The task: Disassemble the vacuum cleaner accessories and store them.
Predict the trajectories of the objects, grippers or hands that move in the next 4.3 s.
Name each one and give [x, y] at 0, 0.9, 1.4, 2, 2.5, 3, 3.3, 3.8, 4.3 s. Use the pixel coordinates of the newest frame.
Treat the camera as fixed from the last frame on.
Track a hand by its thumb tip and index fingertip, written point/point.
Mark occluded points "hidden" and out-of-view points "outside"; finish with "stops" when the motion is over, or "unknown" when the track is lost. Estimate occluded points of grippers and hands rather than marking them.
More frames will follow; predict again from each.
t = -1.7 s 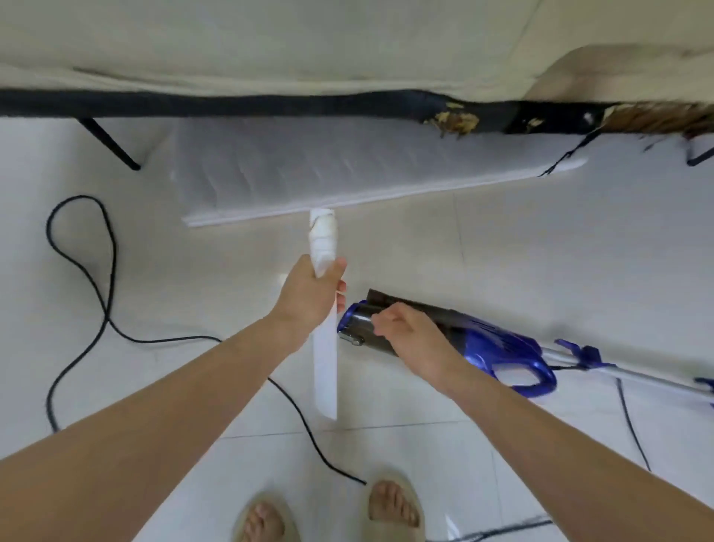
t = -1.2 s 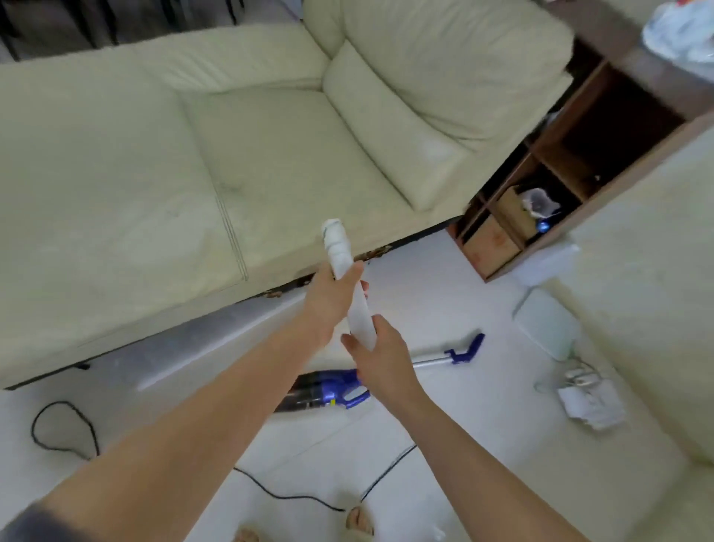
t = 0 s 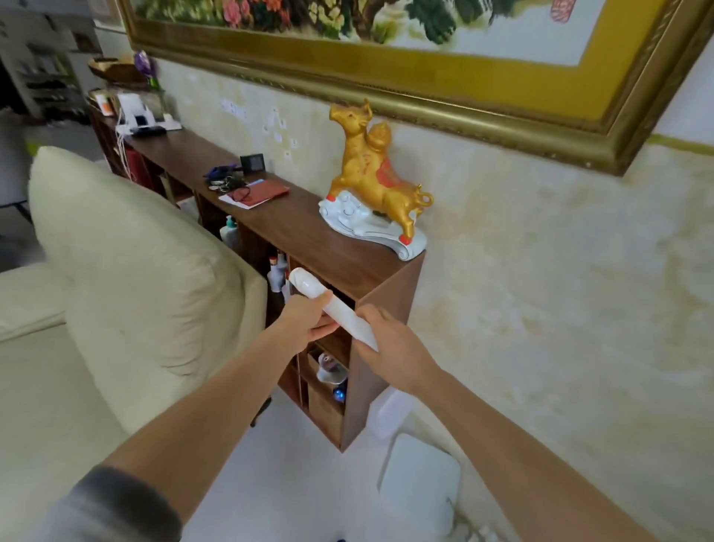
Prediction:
white crevice nozzle: [335, 310] [337, 232] [340, 248] hidden hidden hidden hidden hidden hidden
left hand: [334, 295]/[325, 300] [332, 273]/[332, 274] [223, 431]/[227, 440] outside outside outside outside outside outside
right hand: [353, 336]/[354, 312] [341, 254]/[337, 243] [254, 377]/[258, 382] outside outside outside outside outside outside

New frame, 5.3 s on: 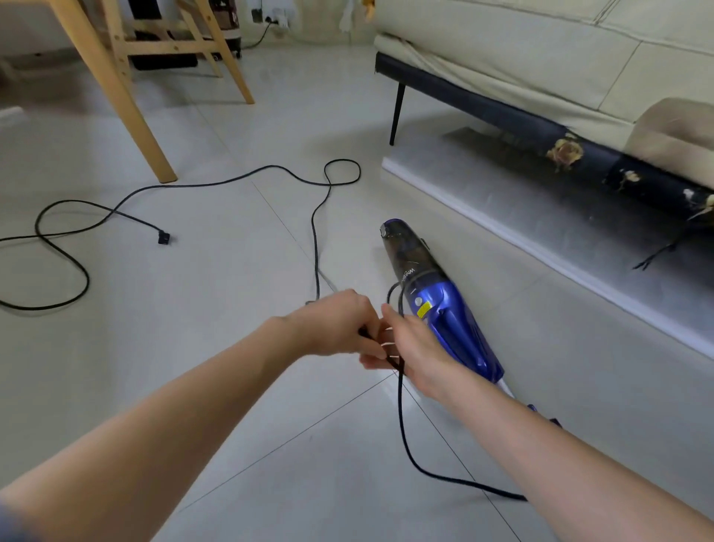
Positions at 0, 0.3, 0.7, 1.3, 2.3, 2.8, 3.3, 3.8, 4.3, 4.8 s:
black power cord: [390, 346] [389, 325] [390, 275] [410, 301] [396, 330] [394, 312] [433, 295] [395, 340] [406, 324] [396, 331]
left hand: [386, 351]/[365, 352] [334, 305]/[322, 318] [369, 248]/[381, 260] [382, 306]/[391, 309] [380, 339]/[367, 345] [378, 284]/[374, 306] [355, 353]/[344, 374] [374, 358]/[343, 359] [362, 328]/[354, 348] [380, 312]/[357, 335]
right hand: [384, 307]/[370, 334] [403, 306]/[428, 335] [399, 288]/[390, 310] [404, 292]/[402, 302] [403, 321]/[397, 336] [399, 278]/[410, 311] [438, 268]/[434, 284] [394, 325]/[398, 344] [423, 319]/[432, 332] [401, 311]/[413, 332]

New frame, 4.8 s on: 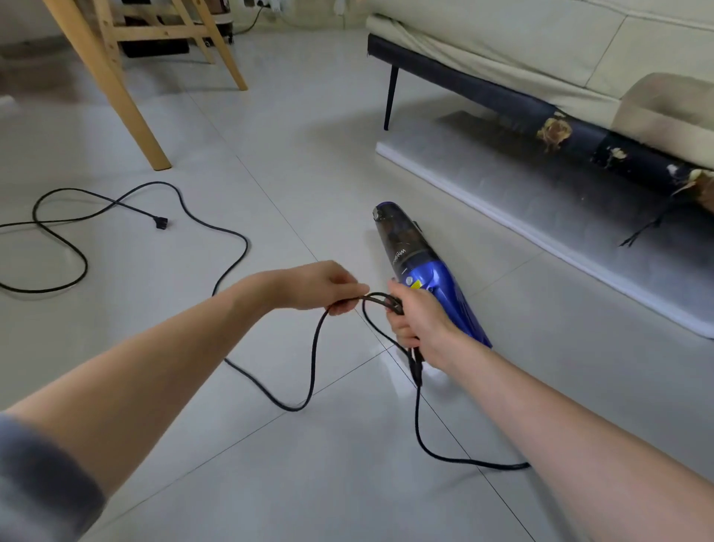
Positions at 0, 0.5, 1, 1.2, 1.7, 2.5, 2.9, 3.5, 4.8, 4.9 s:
black power cord: [390, 313] [393, 322] [400, 334] [398, 337] [430, 292] [412, 334] [380, 333] [382, 309] [376, 347] [379, 347]
left hand: [368, 287]/[345, 309] [360, 296]/[359, 313] [340, 304]/[341, 318] [322, 280]/[325, 292] [303, 329]/[301, 352] [324, 316]/[320, 330] [372, 321]/[356, 330] [316, 255]/[323, 272] [377, 339]/[354, 340] [368, 324]/[342, 328]
right hand: [388, 286]/[399, 305] [386, 269]/[385, 291] [395, 278]/[413, 297] [381, 290]/[403, 305] [441, 253]/[434, 277] [400, 301]/[405, 316] [364, 307]/[357, 325] [378, 274]/[385, 295] [367, 305]/[358, 323] [376, 302]/[379, 316]

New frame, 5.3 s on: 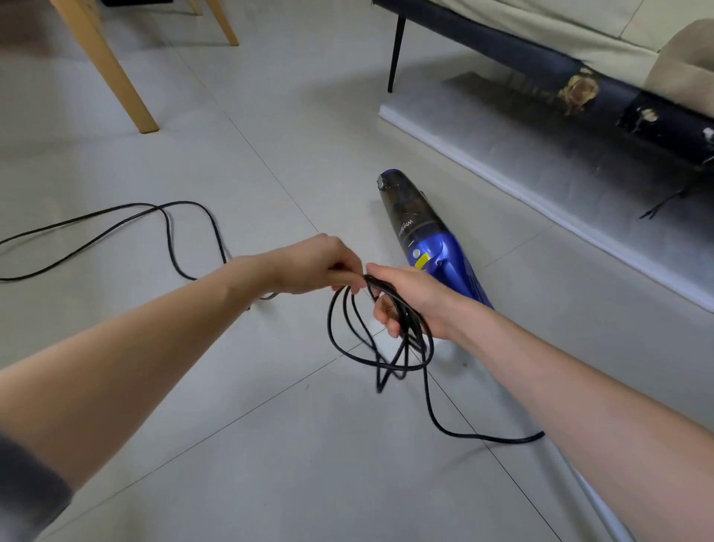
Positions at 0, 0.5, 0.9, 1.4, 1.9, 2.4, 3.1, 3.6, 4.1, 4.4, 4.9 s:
black power cord: [386, 326] [395, 287] [398, 275] [427, 257] [384, 285] [386, 283] [414, 251] [399, 288] [384, 303] [398, 296] [435, 236]
left hand: [363, 280]/[353, 289] [290, 237]/[292, 259] [373, 250]/[391, 267] [328, 292]/[334, 295] [371, 266]/[365, 270] [322, 252]/[320, 266] [377, 318]/[370, 332] [369, 294]/[352, 303] [376, 266]/[357, 273] [291, 235]/[286, 252] [373, 286]/[363, 303]
right hand: [367, 269]/[379, 293] [402, 244]/[407, 261] [385, 239]/[385, 257] [429, 232]/[433, 237] [363, 253]/[357, 269] [386, 247]/[405, 260] [416, 225]/[410, 233] [399, 259]/[411, 275] [383, 259]/[391, 275] [400, 257]/[435, 273] [428, 210]/[422, 233]

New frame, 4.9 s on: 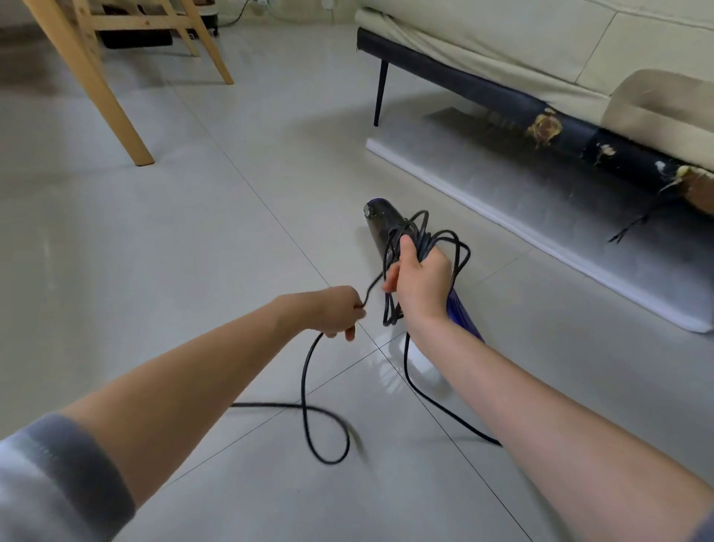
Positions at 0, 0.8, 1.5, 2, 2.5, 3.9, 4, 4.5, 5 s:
blue stick vacuum cleaner: [452, 306] [452, 306] [452, 306] [452, 306] [452, 306] [451, 310] [449, 312] [516, 227] hidden
black power cord: [415, 263] [383, 310] [403, 269] [448, 293] [381, 316] [564, 485] [569, 483] [670, 450] hidden
left hand: [358, 311]/[349, 327] [345, 294]/[337, 305] [331, 291]/[326, 290] [276, 333]/[277, 333] [349, 299]/[340, 303] [630, 484]/[586, 459] [631, 480]/[580, 453] outside/[674, 401] unknown
right hand: [408, 238]/[402, 260] [368, 276]/[374, 302] [398, 241]/[394, 259] [449, 254]/[439, 266] [369, 279]/[371, 296] outside outside outside unknown

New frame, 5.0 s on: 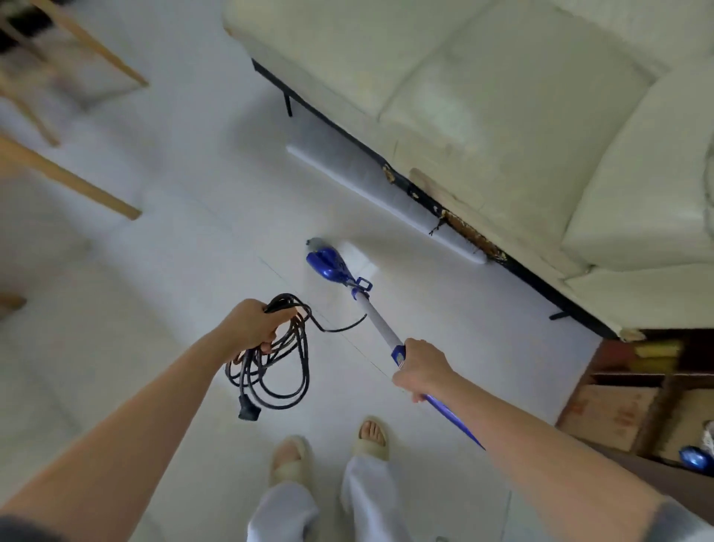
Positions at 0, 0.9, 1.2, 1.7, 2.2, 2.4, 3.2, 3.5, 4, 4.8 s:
blue stick vacuum cleaner: [339, 272] [212, 224] [70, 166] [102, 53] outside outside outside outside outside outside
black power cord: [273, 358] [146, 324] [115, 276] [180, 206] [223, 126] [221, 129] [230, 117] [200, 65] [230, 61] [223, 41]
left hand: [296, 309]/[270, 326] [158, 246]/[118, 289] [117, 205]/[98, 237] [171, 174]/[171, 177] [202, 83]/[209, 98] [207, 85]/[215, 103] [220, 55]/[220, 87] [204, 44]/[203, 50] [237, 34]/[233, 35] [246, 32]/[244, 39]
right hand: [407, 374]/[405, 365] [340, 216]/[335, 212] [257, 185]/[249, 163] [204, 81]/[215, 75] [207, 50]/[207, 41] [205, 48]/[205, 36] [222, 35]/[217, 31] [230, 29]/[226, 17] [246, 25]/[246, 12] [253, 12]/outside

